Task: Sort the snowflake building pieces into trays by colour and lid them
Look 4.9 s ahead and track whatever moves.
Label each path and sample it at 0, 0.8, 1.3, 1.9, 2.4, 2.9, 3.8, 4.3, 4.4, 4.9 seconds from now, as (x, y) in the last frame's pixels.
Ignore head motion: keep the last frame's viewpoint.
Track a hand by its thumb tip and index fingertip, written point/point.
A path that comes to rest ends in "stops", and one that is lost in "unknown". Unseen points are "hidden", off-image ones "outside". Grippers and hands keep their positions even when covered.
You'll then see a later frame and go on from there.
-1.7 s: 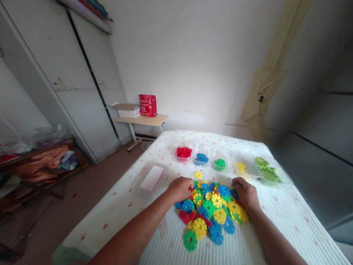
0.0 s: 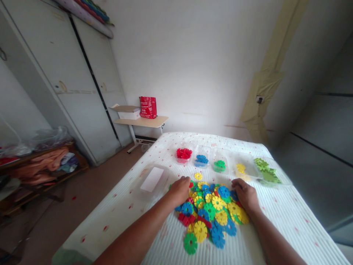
red connector stick: hidden hidden hidden hidden hidden hidden (205, 188) (204, 187) (195, 167) hidden
left hand: (186, 189)/(189, 187) (186, 174)/(187, 170) (200, 252)/(207, 217) (189, 208)/(194, 196) (187, 199)/(189, 201) (188, 196)/(192, 194) (205, 191)/(210, 187) (203, 186)/(205, 186) (194, 168)/(195, 167) (182, 152)/(183, 150)
right hand: (237, 186)/(232, 184) (237, 186)/(232, 184) (228, 190)/(225, 185) (216, 194)/(218, 196) (223, 186)/(223, 189) (238, 181)/(236, 184) (222, 193)/(217, 190) (218, 196)/(213, 189) (219, 195)/(214, 188) (227, 192)/(221, 187)

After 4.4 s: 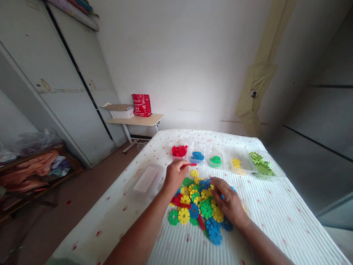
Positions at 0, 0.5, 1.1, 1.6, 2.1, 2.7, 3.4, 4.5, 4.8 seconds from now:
pile of mixed-colour snowflake pieces: (201, 205) (201, 205) (199, 202) (198, 199) (198, 200) (199, 197) (202, 200) stops
long red connector stick: (201, 222) (201, 222) (201, 223) (188, 224) stops
left hand: (189, 165)/(190, 164) (177, 150)/(178, 148) (178, 236)/(178, 207) (181, 217)/(188, 201) (172, 216)/(175, 201) (188, 222)/(188, 199) (182, 196)/(187, 190) (177, 191)/(182, 189) (177, 191)/(182, 189)
right hand: (215, 192)/(209, 184) (223, 187)/(217, 183) (211, 247)/(202, 211) (207, 213)/(204, 192) (210, 219)/(206, 207) (200, 216)/(198, 212) (240, 189)/(242, 190) (233, 198)/(233, 197) (234, 194)/(233, 194)

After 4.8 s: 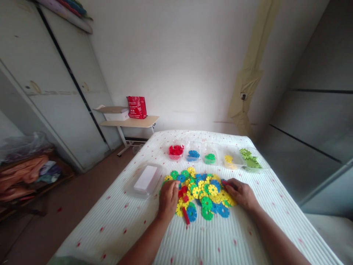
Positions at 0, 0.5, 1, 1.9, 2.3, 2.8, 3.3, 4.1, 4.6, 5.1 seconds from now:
right hand: (226, 186)/(226, 186) (227, 183)/(226, 183) (227, 183)/(226, 183) (227, 183)/(226, 183) (227, 184)/(226, 184) (227, 184)/(226, 183) (226, 185)/(225, 185) (212, 199)/(209, 192) (225, 183)/(220, 178) (215, 183)/(213, 173)

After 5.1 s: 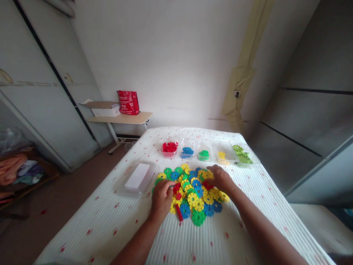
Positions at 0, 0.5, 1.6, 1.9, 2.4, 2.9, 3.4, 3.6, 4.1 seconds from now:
yellow snowflake piece: (208, 174) (210, 175) (205, 175) (223, 152) (227, 154) hidden hidden hidden hidden
green snowflake piece: hidden hidden hidden (201, 178) (201, 178) (201, 178) (201, 178) (201, 178) (212, 167)
right hand: (209, 179)/(206, 169) (211, 178)/(208, 169) (205, 177)/(205, 172) (223, 155)/(224, 147) (219, 170)/(212, 168) (207, 176)/(200, 168) (208, 180)/(200, 171) (207, 180)/(200, 171) (216, 171)/(211, 165)

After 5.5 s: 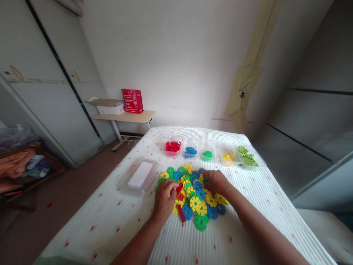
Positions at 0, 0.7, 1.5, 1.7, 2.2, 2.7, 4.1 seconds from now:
left hand: (172, 189)/(179, 187) (172, 188)/(178, 187) (176, 182)/(179, 175) (177, 180)/(181, 172) (179, 179)/(181, 173) (189, 179)/(194, 170) (194, 182)/(199, 175)
right hand: (207, 183)/(204, 179) (219, 156)/(217, 155) (227, 175)/(225, 176) stops

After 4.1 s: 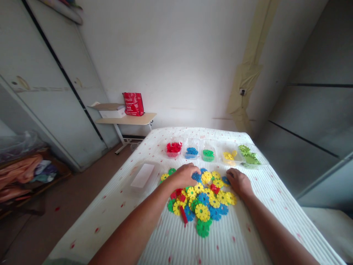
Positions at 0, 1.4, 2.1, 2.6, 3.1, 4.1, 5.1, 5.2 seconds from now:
blue snowflake piece: (196, 177) (194, 148) stops
yellow snowflake piece: hidden hidden (218, 180) (218, 183) (219, 183) (228, 161) (233, 154) (233, 154)
left hand: (195, 182)/(200, 175) (180, 191)/(180, 182) (181, 192)/(184, 182) (180, 189)/(181, 182) (181, 189)/(182, 184) (181, 189)/(182, 184) (170, 182)/(176, 177) (171, 185)/(179, 177)
right hand: (229, 175)/(227, 176) (214, 177)/(215, 170) (220, 182)/(215, 175) (221, 189)/(213, 182) (222, 191)/(215, 182) (227, 162)/(223, 159) (231, 175)/(229, 177) (231, 175)/(229, 177)

